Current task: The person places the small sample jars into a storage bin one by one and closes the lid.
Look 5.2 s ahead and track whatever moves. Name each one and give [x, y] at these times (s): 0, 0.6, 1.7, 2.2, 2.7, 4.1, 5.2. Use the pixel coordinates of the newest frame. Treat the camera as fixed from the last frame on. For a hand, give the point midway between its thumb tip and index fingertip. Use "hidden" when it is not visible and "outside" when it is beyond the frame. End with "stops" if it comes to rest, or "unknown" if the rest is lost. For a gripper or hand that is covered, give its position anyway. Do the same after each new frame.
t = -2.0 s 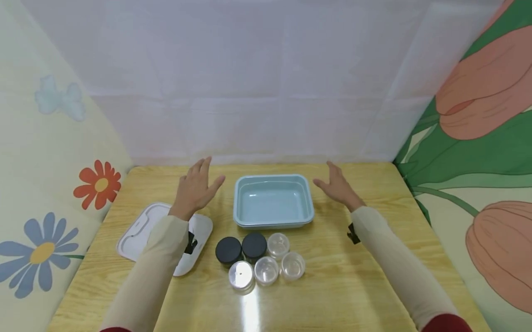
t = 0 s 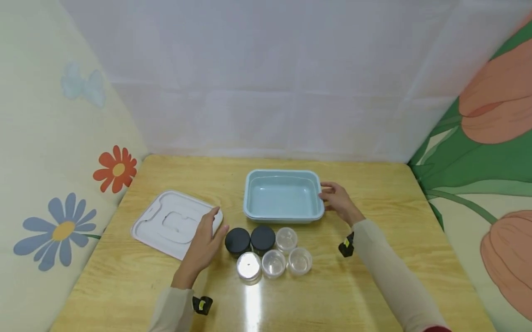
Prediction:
small jar with black lid: [238, 243] [238, 243] [238, 241] [233, 235] [226, 219] [263, 187] [286, 191]
left hand: [214, 216] [226, 231] [230, 240] [225, 234] [219, 218] [256, 185] [280, 189]

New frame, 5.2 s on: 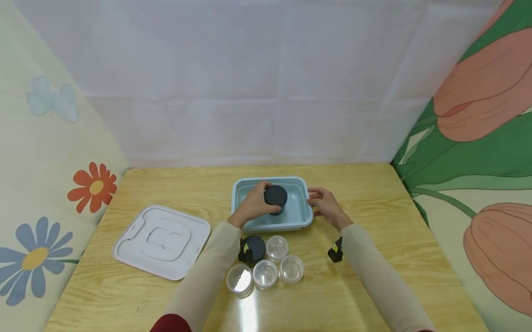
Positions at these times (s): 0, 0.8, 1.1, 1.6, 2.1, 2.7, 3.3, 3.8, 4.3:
small jar with black lid: [275, 198] [289, 203] [292, 204] [294, 202] [293, 196] [295, 190] [293, 191] stops
left hand: [269, 196] [281, 204] [284, 204] [286, 203] [285, 196] [285, 190] [284, 190] [283, 191] [280, 190]

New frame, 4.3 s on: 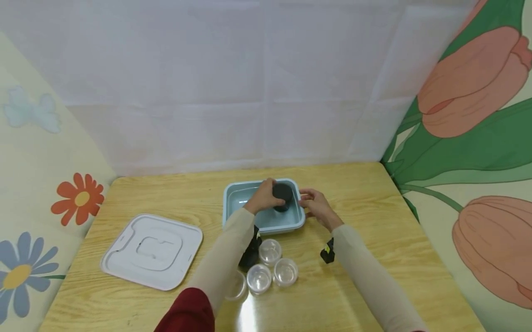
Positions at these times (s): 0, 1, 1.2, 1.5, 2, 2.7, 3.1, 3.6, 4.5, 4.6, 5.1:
left hand: [271, 192] [260, 182] [258, 182] [256, 184] [244, 190] [231, 207] [221, 224] [219, 249] [225, 281] stops

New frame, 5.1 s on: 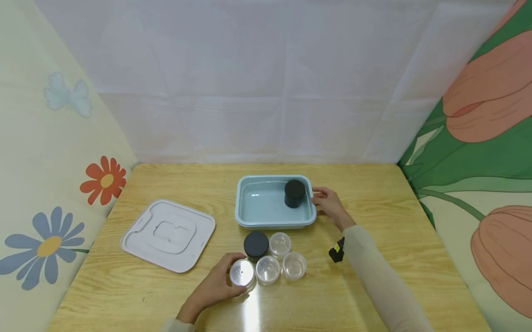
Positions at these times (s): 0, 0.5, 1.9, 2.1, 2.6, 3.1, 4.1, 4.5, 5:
small clear plastic jar: [243, 275] [234, 263] [226, 227] [229, 223] [236, 209] [249, 200] [275, 199] [282, 202] [290, 205]
left hand: [237, 273] [228, 259] [222, 225] [224, 221] [232, 208] [245, 197] [270, 197] [277, 201] [283, 204]

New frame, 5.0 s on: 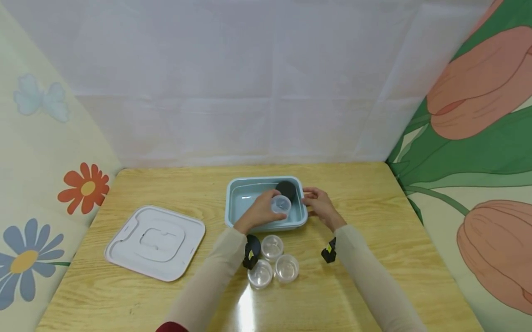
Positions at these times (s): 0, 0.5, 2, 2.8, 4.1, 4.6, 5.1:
left hand: [275, 206] [277, 208] [272, 208] [255, 203] [233, 216] [226, 227] [228, 237]

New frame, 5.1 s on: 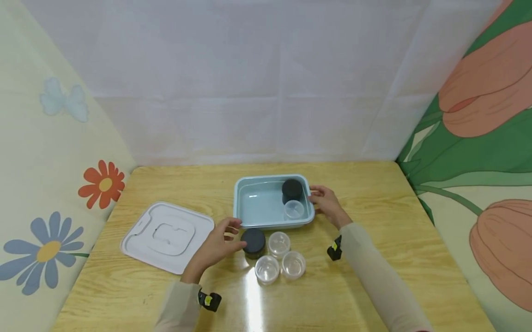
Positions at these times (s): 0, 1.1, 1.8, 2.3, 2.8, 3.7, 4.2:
small jar with black lid: [254, 243] [253, 243] [255, 245] [255, 245] [254, 243] [250, 230] [253, 222]
left hand: [235, 233] [242, 243] [249, 245] [250, 244] [249, 242] [245, 228] [248, 220]

